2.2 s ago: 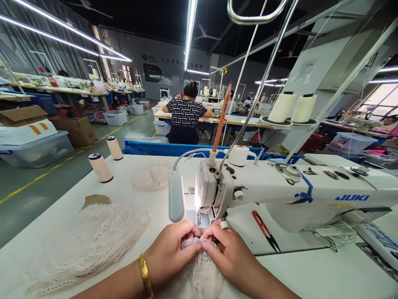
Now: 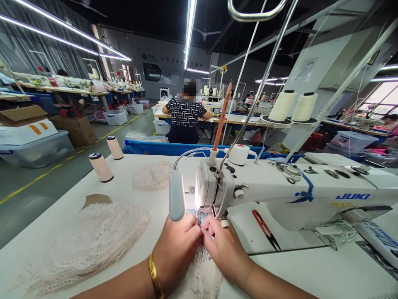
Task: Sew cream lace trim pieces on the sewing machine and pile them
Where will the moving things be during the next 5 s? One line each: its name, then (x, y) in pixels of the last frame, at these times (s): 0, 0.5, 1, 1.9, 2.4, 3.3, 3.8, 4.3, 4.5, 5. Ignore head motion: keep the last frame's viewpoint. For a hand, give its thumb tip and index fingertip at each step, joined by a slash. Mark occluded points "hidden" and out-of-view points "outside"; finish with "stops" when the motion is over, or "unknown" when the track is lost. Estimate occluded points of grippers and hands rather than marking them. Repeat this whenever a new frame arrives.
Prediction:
cream lace piece: (201, 269) (203, 261) (204, 257) (201, 236) (199, 229) (201, 236) (203, 226) stops
left hand: (196, 233)/(198, 239) (196, 237)/(201, 240) (195, 240)/(200, 237) (192, 233)/(195, 240) (197, 238)/(196, 244) (207, 258)/(203, 267) (197, 237)/(200, 247) (200, 225)/(193, 240) (200, 248)/(197, 253) (194, 239)/(198, 242)
right hand: (206, 229)/(205, 233) (211, 233)/(201, 239) (211, 226)/(200, 229) (213, 237)/(205, 241) (214, 226)/(208, 234) (200, 276)/(211, 267) (203, 263)/(209, 249) (211, 231)/(203, 236) (215, 248)/(207, 256) (218, 242)/(206, 244)

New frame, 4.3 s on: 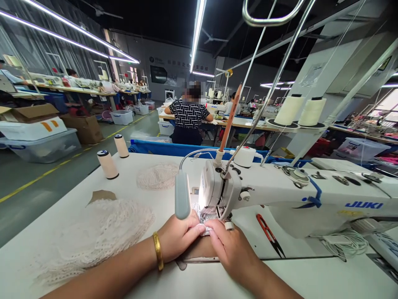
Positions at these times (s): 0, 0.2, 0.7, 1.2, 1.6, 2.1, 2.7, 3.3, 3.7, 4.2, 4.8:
cream lace piece: (205, 223) (202, 226) (203, 225) (202, 222) (200, 217) (195, 220) (205, 253) (202, 245) (204, 232) (203, 224) (197, 219)
left hand: (203, 226)/(195, 240) (202, 249)/(199, 254) (196, 240)/(200, 243) (197, 238)/(201, 247) (196, 227)/(199, 235) (196, 232)/(192, 228) (198, 245)/(200, 252) (195, 230)/(198, 237) (194, 259)/(195, 268) (195, 240)/(197, 248) (194, 222)/(196, 223)
right hand: (214, 232)/(205, 236) (217, 250)/(209, 257) (220, 243)/(208, 245) (219, 244)/(206, 245) (220, 238)/(203, 232) (219, 235)/(202, 228) (218, 249)/(213, 254) (221, 240)/(207, 238) (219, 257)/(208, 262) (219, 244)/(207, 246) (221, 233)/(202, 221)

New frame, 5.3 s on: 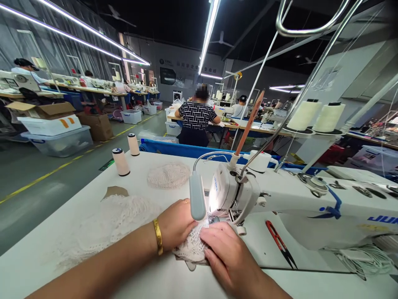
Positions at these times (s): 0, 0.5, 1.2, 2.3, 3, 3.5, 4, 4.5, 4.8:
cream lace piece: (193, 244) (199, 239) (206, 257) (209, 266) (208, 267) (205, 270) (208, 268) (209, 261) (208, 253)
left hand: (197, 221)/(201, 223) (191, 228)/(191, 228) (204, 241)/(204, 235) (215, 247)/(217, 246) (208, 242)/(208, 236) (206, 240)/(208, 230) (206, 235)/(206, 246) (207, 234)/(212, 245) (208, 230)/(212, 238)
right hand: (210, 250)/(198, 242) (203, 254)/(204, 253) (214, 245)/(212, 240) (218, 240)/(216, 249) (217, 239)/(216, 249) (216, 236)/(215, 240) (220, 243)/(212, 252) (222, 241)/(213, 248) (221, 238)/(212, 238)

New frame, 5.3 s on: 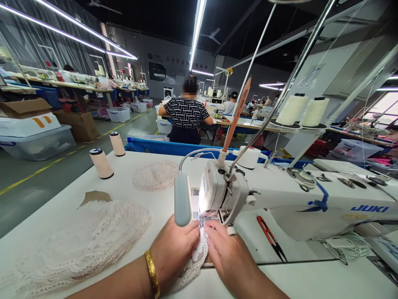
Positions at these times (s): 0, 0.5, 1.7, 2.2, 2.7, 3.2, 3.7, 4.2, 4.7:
cream lace piece: (198, 254) (197, 250) (199, 237) (198, 227) (197, 227) (195, 220) (193, 265) (211, 244) (206, 238)
left hand: (199, 232)/(207, 237) (197, 227)/(202, 231) (191, 248)/(199, 258) (195, 237)/(198, 248) (197, 242)/(202, 251) (192, 225)/(195, 236) (190, 231)/(190, 238) (197, 257)/(199, 258) (195, 250)/(201, 252)
right hand: (213, 237)/(201, 233) (214, 237)/(201, 229) (210, 250)/(208, 264) (214, 242)/(203, 242) (217, 241)/(204, 241) (214, 237)/(203, 233) (206, 246)/(206, 254) (222, 232)/(212, 233) (219, 247)/(209, 249)

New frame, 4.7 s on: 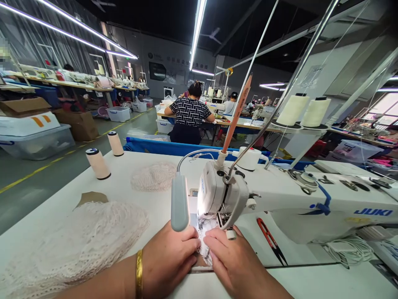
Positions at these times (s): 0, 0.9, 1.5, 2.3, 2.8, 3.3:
left hand: (194, 254)/(200, 255) (191, 253)/(196, 258) (191, 247)/(199, 254) (192, 250)/(196, 253) (193, 248)/(197, 253) (195, 243)/(199, 251)
right hand: (218, 250)/(208, 253) (215, 250)/(200, 246) (215, 249)/(200, 246) (215, 247)/(200, 243) (216, 245)/(201, 241) (218, 243)/(203, 238)

